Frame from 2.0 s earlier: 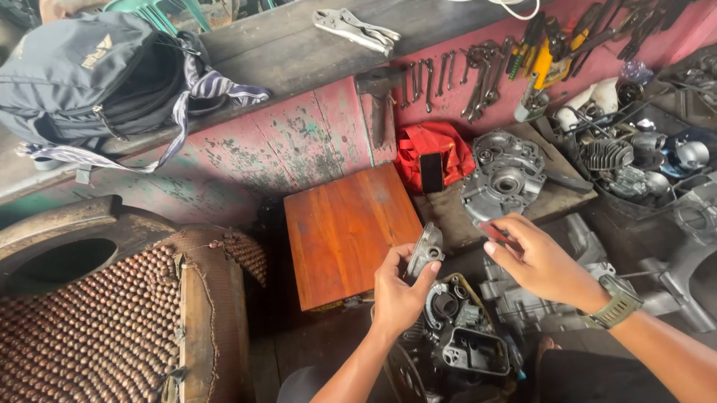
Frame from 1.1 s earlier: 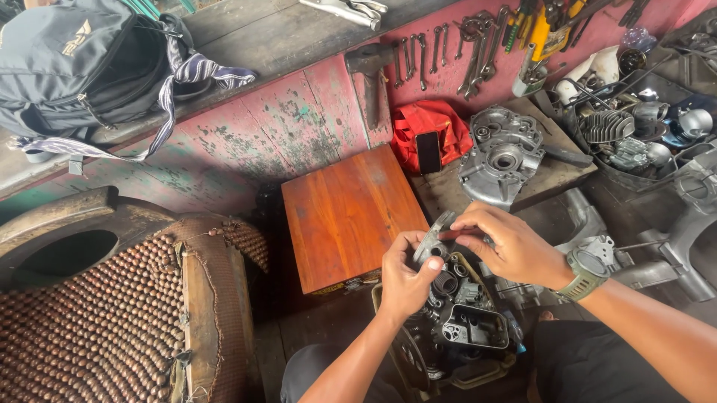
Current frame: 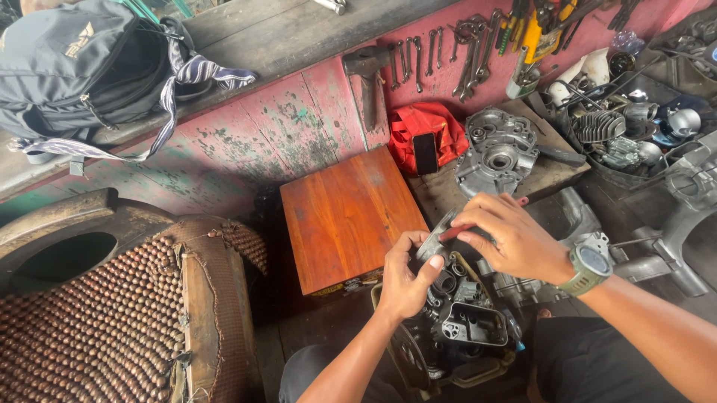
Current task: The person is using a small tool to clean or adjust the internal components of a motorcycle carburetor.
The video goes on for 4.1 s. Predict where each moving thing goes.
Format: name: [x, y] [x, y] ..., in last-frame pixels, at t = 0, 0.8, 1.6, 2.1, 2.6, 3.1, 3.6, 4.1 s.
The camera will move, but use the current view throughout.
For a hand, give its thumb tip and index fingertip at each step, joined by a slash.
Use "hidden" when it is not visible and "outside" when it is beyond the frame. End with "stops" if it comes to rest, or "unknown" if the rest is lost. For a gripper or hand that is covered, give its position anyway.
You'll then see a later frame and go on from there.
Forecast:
left hand: [441, 258]/[434, 242] [440, 259]/[438, 244] [436, 262]/[437, 243] [433, 265]/[434, 244] [433, 267]/[433, 244] stops

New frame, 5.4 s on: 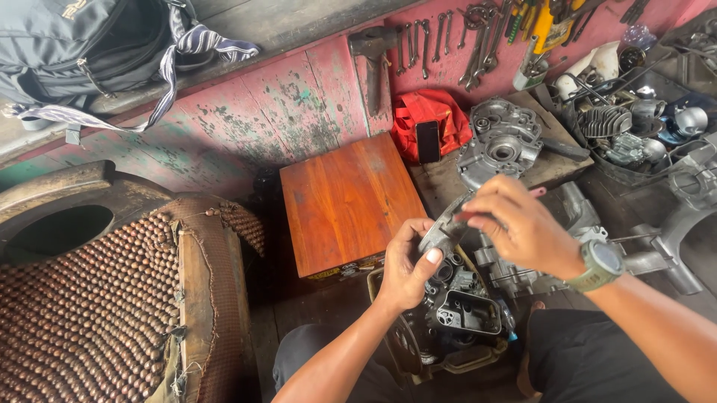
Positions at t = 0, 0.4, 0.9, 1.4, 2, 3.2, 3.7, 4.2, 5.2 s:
right hand: [469, 219]/[464, 215] [467, 222]/[463, 217] [466, 228]/[464, 224] [476, 211]/[477, 210] [473, 220]/[472, 217] [469, 228]/[472, 228] [465, 232]/[468, 230] [474, 224]/[472, 218] [479, 215]/[477, 206]

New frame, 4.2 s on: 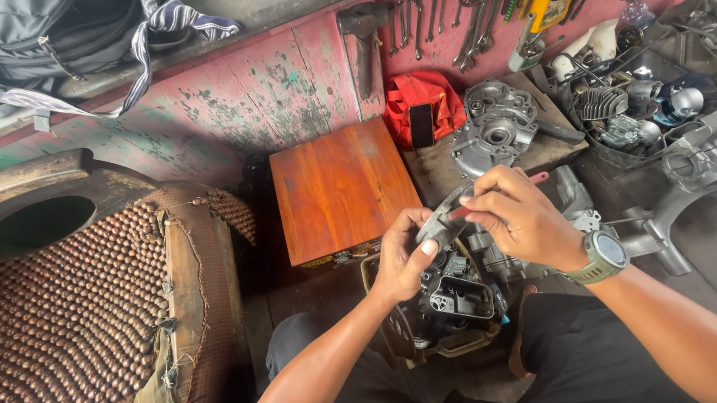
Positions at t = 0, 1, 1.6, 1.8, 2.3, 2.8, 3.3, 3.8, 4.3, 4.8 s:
small red-handled tool: [496, 197] [505, 189] stops
right hand: [468, 213]/[466, 207] [473, 203]/[471, 194] [473, 201]/[476, 193] stops

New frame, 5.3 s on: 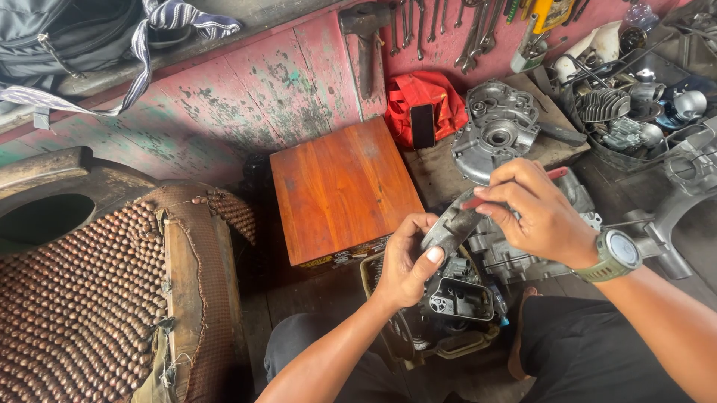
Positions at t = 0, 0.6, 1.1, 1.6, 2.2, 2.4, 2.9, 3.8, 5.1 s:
right hand: [477, 205]/[476, 196] [483, 191]/[484, 189] [483, 195]/[479, 189] [474, 207]/[474, 206] [480, 198]/[482, 196] [473, 206]/[474, 203] [477, 209]/[473, 204] [478, 201]/[475, 196] [479, 202]/[474, 198]

